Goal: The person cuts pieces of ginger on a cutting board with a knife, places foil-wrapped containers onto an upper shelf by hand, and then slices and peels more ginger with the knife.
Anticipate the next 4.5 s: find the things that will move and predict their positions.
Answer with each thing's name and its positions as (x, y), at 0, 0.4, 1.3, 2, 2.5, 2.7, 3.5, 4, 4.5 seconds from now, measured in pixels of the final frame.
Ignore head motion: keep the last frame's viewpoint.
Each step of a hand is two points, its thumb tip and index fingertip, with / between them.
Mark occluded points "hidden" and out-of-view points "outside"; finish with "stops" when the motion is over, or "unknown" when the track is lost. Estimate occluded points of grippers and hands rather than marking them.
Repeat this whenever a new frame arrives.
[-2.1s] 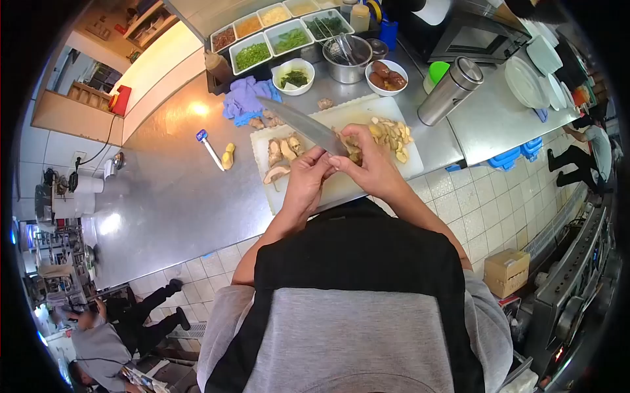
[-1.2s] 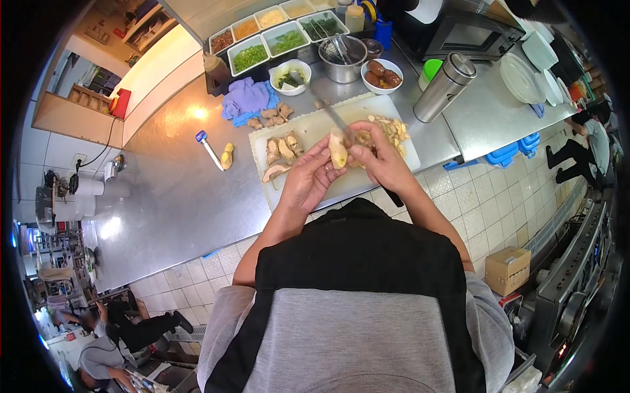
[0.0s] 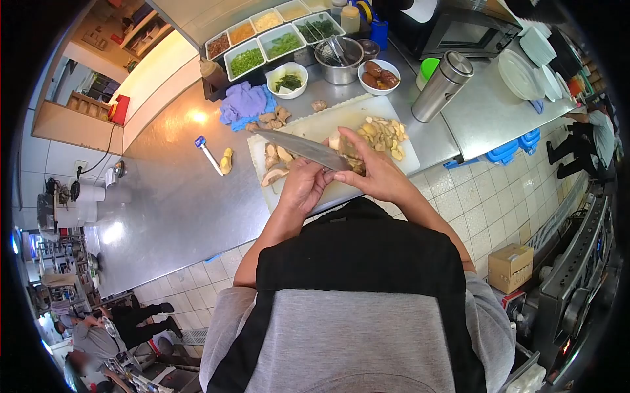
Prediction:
large kitchen knife with black handle: (323, 155) (344, 126) (331, 133) (324, 143) (340, 132) (334, 132) (343, 124) (322, 147) (321, 150)
pale peeled ginger piece: (334, 145) (337, 159) (327, 156) (330, 165) (336, 158) (329, 151) (339, 149) (330, 136) (329, 136)
right hand: (337, 178)/(343, 133) (343, 150)/(352, 123) (338, 154)/(343, 120) (333, 166)/(338, 137) (338, 143)/(342, 130) (339, 151)/(342, 121) (343, 145)/(350, 126) (336, 170)/(339, 126) (335, 172)/(338, 131)

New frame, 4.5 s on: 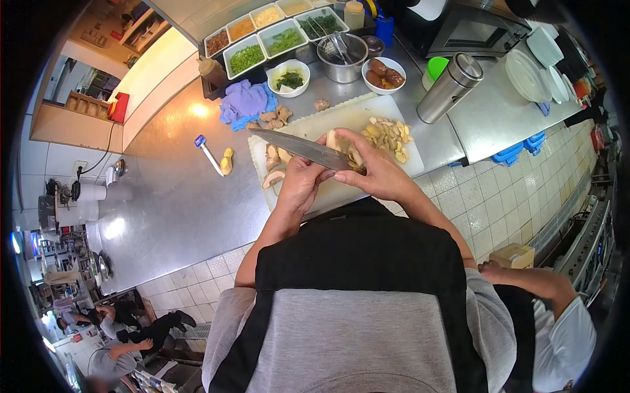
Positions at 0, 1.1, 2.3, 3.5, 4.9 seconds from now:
large kitchen knife with black handle: (323, 155) (351, 145) (320, 163) (334, 133) (322, 149)
pale peeled ginger piece: (332, 143) hidden (233, 161) stops
long ginger piece: (272, 156) (272, 156) (330, 147) (335, 159) (332, 141)
left hand: (328, 156)/(330, 137) (243, 157)/(233, 143) (328, 164)/(324, 142) (339, 173)/(334, 147) (317, 159)/(325, 148)
right hand: (338, 179)/(341, 135) (356, 145)/(347, 156) (334, 184)/(339, 131) (334, 153)/(345, 140) (333, 171)/(342, 128)

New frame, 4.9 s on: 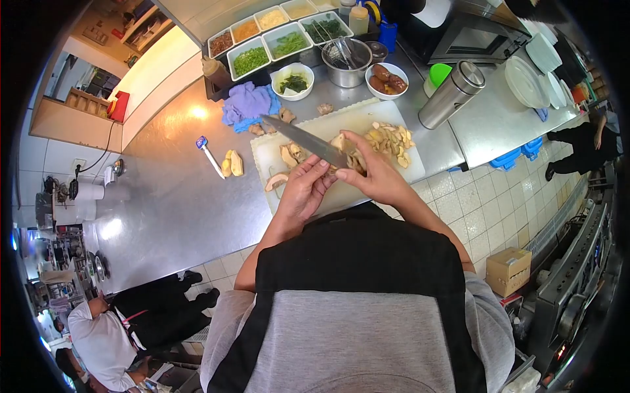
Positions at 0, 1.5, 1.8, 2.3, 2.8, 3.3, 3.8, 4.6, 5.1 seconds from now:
large kitchen knife with black handle: (328, 152) (326, 164) (325, 168) (327, 154) (327, 154) (329, 149) (352, 144) (323, 167) (326, 158)
long ginger piece: (338, 145) (338, 147) (337, 148) (343, 146) (344, 147) (348, 147) (341, 159) (338, 151) (345, 150)
left hand: (322, 162)/(330, 151) (322, 160)/(332, 148) (324, 157)/(336, 147) (327, 168)/(338, 160) (327, 168)/(338, 162) (332, 165)/(341, 162) (329, 160)/(343, 146) (328, 164)/(332, 147) (331, 168)/(338, 161)
right hand: (339, 175)/(348, 133) (342, 185)/(348, 133) (341, 191)/(349, 132) (342, 183)/(350, 134) (342, 178)/(352, 140) (342, 174)/(353, 139) (357, 161)/(355, 142) (340, 191)/(345, 138) (343, 184)/(349, 140)

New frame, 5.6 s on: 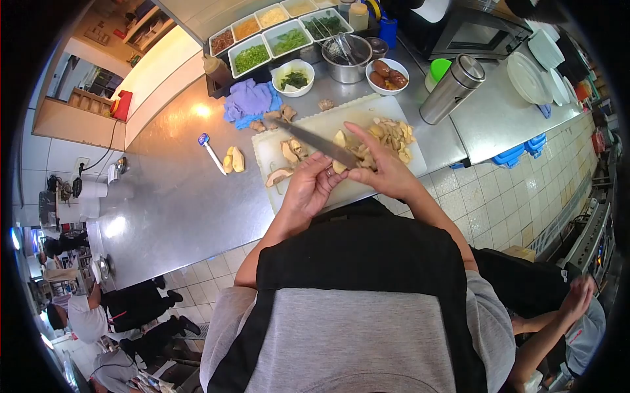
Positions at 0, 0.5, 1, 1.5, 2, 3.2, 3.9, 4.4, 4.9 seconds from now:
large kitchen knife with black handle: (333, 149) (328, 158) (329, 161) (327, 154) (329, 146) (320, 150) (317, 165) (315, 154) (330, 142)
long ginger piece: (340, 147) (341, 145) (340, 146) (342, 145) (341, 171) (326, 167) (312, 140) (325, 169) (328, 163)
left hand: (325, 155)/(335, 144) (328, 157)/(337, 146) (327, 155)/(338, 144) (328, 157)/(337, 146) (332, 163)/(344, 158) (317, 161)/(327, 153) (306, 144)/(307, 128) (316, 160)/(321, 150) (319, 155)/(328, 138)
right hand: (348, 176)/(351, 125) (346, 183)/(345, 130) (347, 182)/(345, 129) (345, 180)/(346, 133) (346, 173)/(347, 139) (336, 172)/(340, 139) (340, 191)/(331, 154) (334, 180)/(333, 139) (346, 165)/(348, 130)

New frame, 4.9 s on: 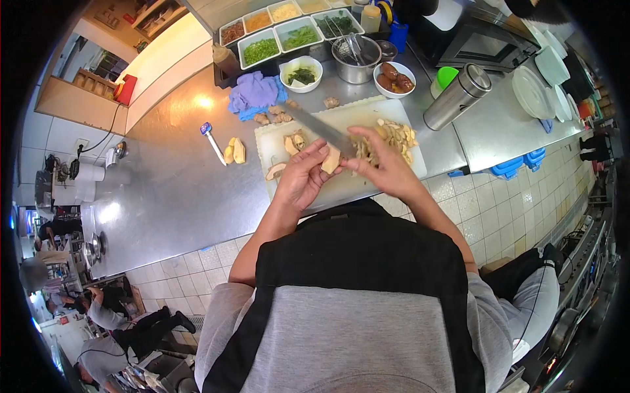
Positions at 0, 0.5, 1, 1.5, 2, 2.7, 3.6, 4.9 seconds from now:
large kitchen knife with black handle: (336, 139) (332, 144) (331, 146) (355, 129) (324, 153) (324, 145) (349, 127) (323, 144)
long ginger piece: (332, 159) (338, 167) (332, 162) (337, 151) (335, 141) (336, 141) (341, 154) (337, 145)
left hand: (324, 150)/(333, 135) (335, 156)/(340, 139) (330, 151)/(335, 138) (327, 147)/(338, 136) (326, 148)/(333, 140) (330, 153)/(334, 138) (332, 155)/(339, 142) (324, 156)/(336, 143)
right hand: (350, 163)/(354, 128) (344, 167)/(354, 141) (346, 172)/(351, 131) (356, 144)/(359, 138) (340, 175)/(347, 133) (340, 168)/(344, 130) (347, 145)/(355, 132) (335, 168)/(345, 131)

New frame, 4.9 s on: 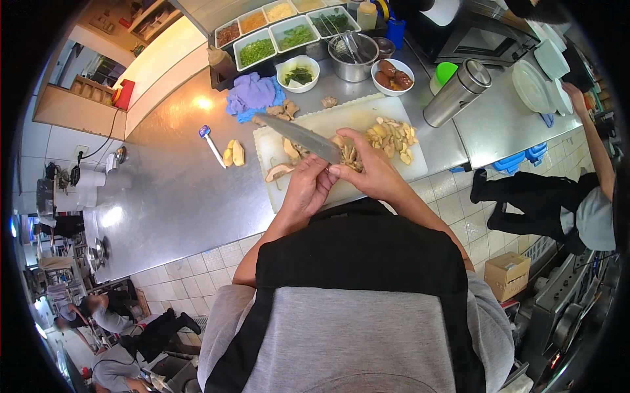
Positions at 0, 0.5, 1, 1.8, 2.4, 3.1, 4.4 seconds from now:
large kitchen knife with black handle: (321, 145) (325, 152) (345, 130) (374, 121) (357, 125) (313, 158) (316, 155)
long ginger piece: (336, 145) (333, 146) (342, 159) (237, 153) stops
partly peeled ginger piece: (289, 148) (289, 148) (289, 148) (289, 148) (292, 141) (329, 138) (333, 141)
left hand: (323, 157)/(335, 144) (320, 155)/(332, 145) (331, 156)/(344, 146) (228, 153)/(222, 147) (298, 148)/(287, 135) (324, 145)/(327, 127) (326, 160)/(329, 138)
right hand: (334, 169)/(343, 131) (339, 176)/(342, 134) (347, 153)/(353, 131) (383, 121)/(367, 133) (364, 134)/(353, 132) (333, 181)/(340, 125) (334, 179)/(344, 133)

